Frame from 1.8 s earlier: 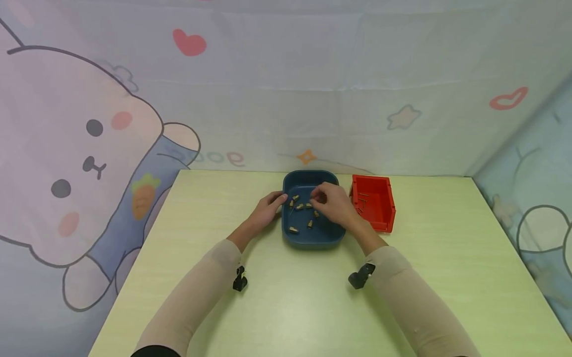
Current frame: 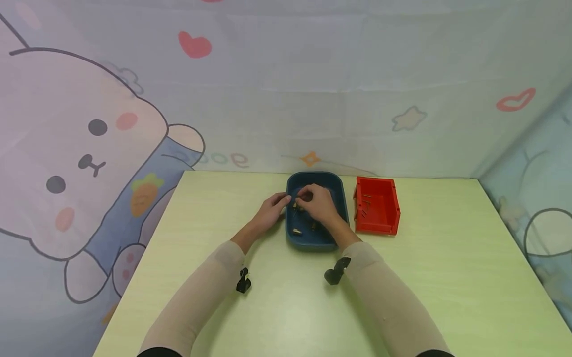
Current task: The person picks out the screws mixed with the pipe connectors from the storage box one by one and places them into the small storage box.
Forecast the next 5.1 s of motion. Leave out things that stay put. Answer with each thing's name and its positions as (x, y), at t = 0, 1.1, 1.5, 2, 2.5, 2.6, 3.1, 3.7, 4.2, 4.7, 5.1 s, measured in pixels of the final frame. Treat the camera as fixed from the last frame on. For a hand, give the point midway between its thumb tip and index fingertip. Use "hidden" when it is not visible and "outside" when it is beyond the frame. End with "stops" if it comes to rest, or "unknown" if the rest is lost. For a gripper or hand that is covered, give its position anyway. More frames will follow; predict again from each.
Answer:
right hand: (295, 197) (294, 203) (294, 204) (296, 207) (295, 208) stops

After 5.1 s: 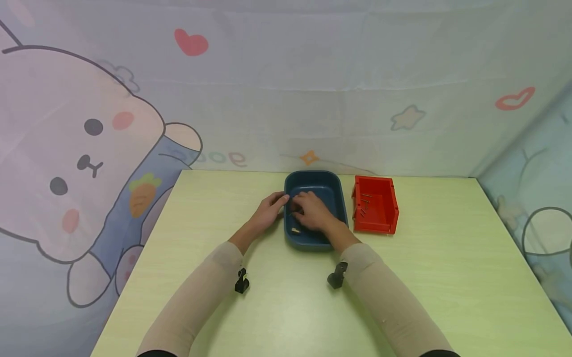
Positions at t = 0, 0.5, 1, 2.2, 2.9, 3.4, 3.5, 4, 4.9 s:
small metal screw: hidden hidden hidden hidden hidden hidden hidden (315, 204) (333, 197)
right hand: (291, 210) (294, 207) (295, 209) (297, 202) (305, 202) (310, 204) (311, 205) (315, 203) (332, 197)

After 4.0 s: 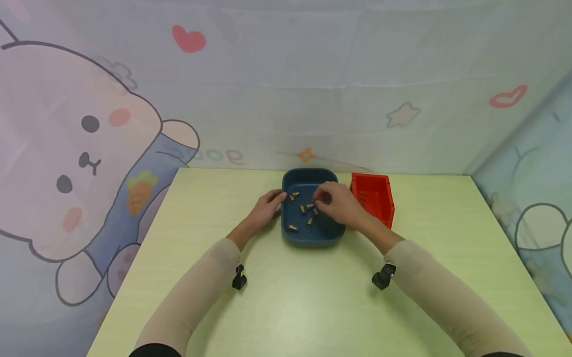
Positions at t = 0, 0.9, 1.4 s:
small metal screw: (312, 201) (330, 194) (338, 189)
right hand: (311, 201) (328, 195) (337, 189)

